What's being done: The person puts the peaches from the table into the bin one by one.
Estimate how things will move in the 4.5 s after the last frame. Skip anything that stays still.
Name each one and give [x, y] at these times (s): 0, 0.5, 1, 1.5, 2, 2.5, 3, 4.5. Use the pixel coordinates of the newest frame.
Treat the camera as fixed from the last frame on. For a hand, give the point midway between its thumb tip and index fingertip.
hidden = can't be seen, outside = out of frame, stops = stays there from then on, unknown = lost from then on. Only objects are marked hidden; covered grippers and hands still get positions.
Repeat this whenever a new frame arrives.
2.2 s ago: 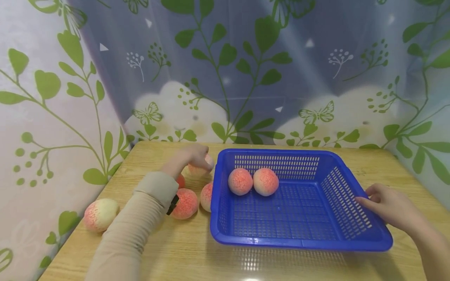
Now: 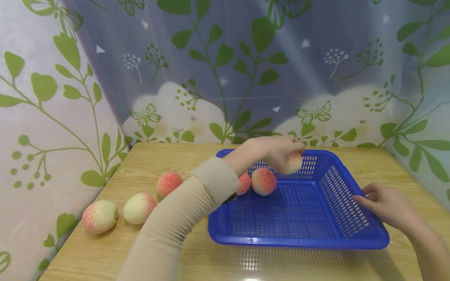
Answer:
pink and cream peach: [290, 161] [297, 178] [294, 186] [293, 187] [291, 185] stops
left hand: [293, 160] [304, 176] [305, 185] [304, 188] [302, 186] [302, 182] [298, 177] [193, 152]

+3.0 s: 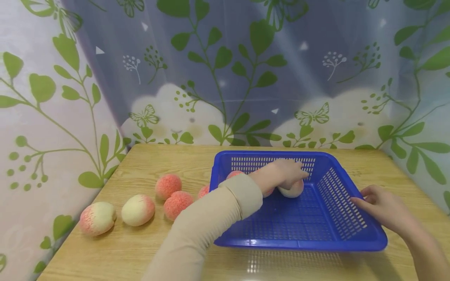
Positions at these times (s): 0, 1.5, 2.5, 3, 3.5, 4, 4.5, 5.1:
pink and yellow peach: [169, 187] [169, 187] [169, 185] [172, 176] [178, 161] [193, 147] [233, 138] [284, 147]
left hand: [297, 178] [192, 154] [182, 180] [184, 171] [188, 158] [201, 143] [239, 138] [288, 147]

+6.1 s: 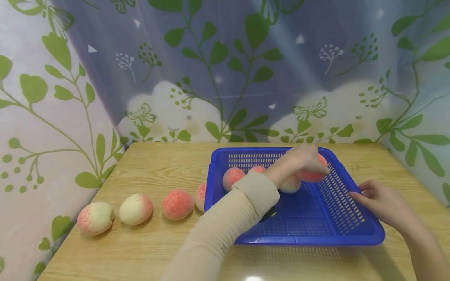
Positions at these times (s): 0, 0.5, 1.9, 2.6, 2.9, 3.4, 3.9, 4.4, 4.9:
pink and yellow peach: [313, 168] [318, 186] [316, 194] [315, 192] [314, 190] [315, 188] stops
left hand: [317, 166] [324, 185] [318, 195] [315, 189] [313, 190] [315, 188] [316, 186] [315, 180] [314, 183]

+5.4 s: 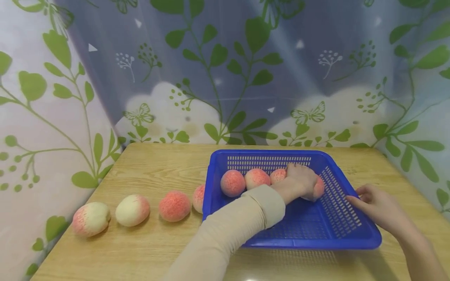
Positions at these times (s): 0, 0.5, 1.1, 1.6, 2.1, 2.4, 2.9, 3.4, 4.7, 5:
reddish pink peach: [174, 206] [174, 206] [174, 206] [174, 206] [174, 206] [172, 207] [171, 191] [190, 165] [235, 198] [233, 205]
left hand: [309, 186] [306, 172] [243, 153] [187, 183] [184, 202] [181, 205] [178, 189] [196, 165] [239, 195] [237, 200]

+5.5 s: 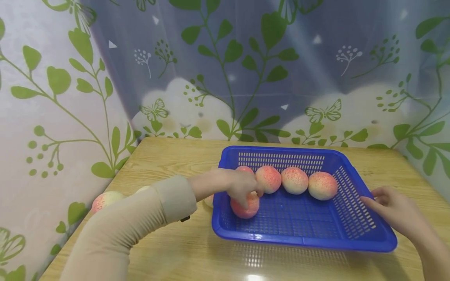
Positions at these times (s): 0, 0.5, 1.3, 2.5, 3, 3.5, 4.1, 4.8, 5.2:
pink peach with pale underside: [209, 200] [209, 200] [209, 200] [209, 200] [209, 200] [209, 200] [209, 191] [202, 180] [196, 164]
left hand: [253, 199] [252, 204] [250, 205] [252, 198] [225, 158] [213, 179] [221, 191] [209, 180] [203, 164]

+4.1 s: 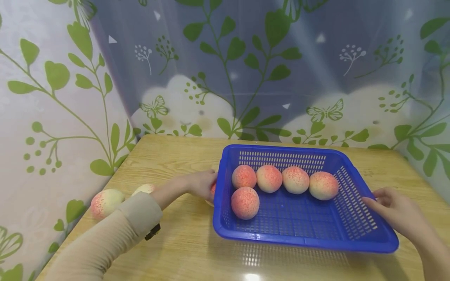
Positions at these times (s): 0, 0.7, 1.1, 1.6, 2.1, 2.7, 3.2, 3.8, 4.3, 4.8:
pink peach with pale underside: [212, 191] [204, 180] [199, 164] [213, 146] [252, 148] [276, 171] [289, 188] [285, 202] [280, 206] [276, 206]
left hand: [222, 190] [210, 179] [203, 163] [218, 145] [253, 148] [278, 168] [291, 183] [288, 197] [278, 203] [274, 203]

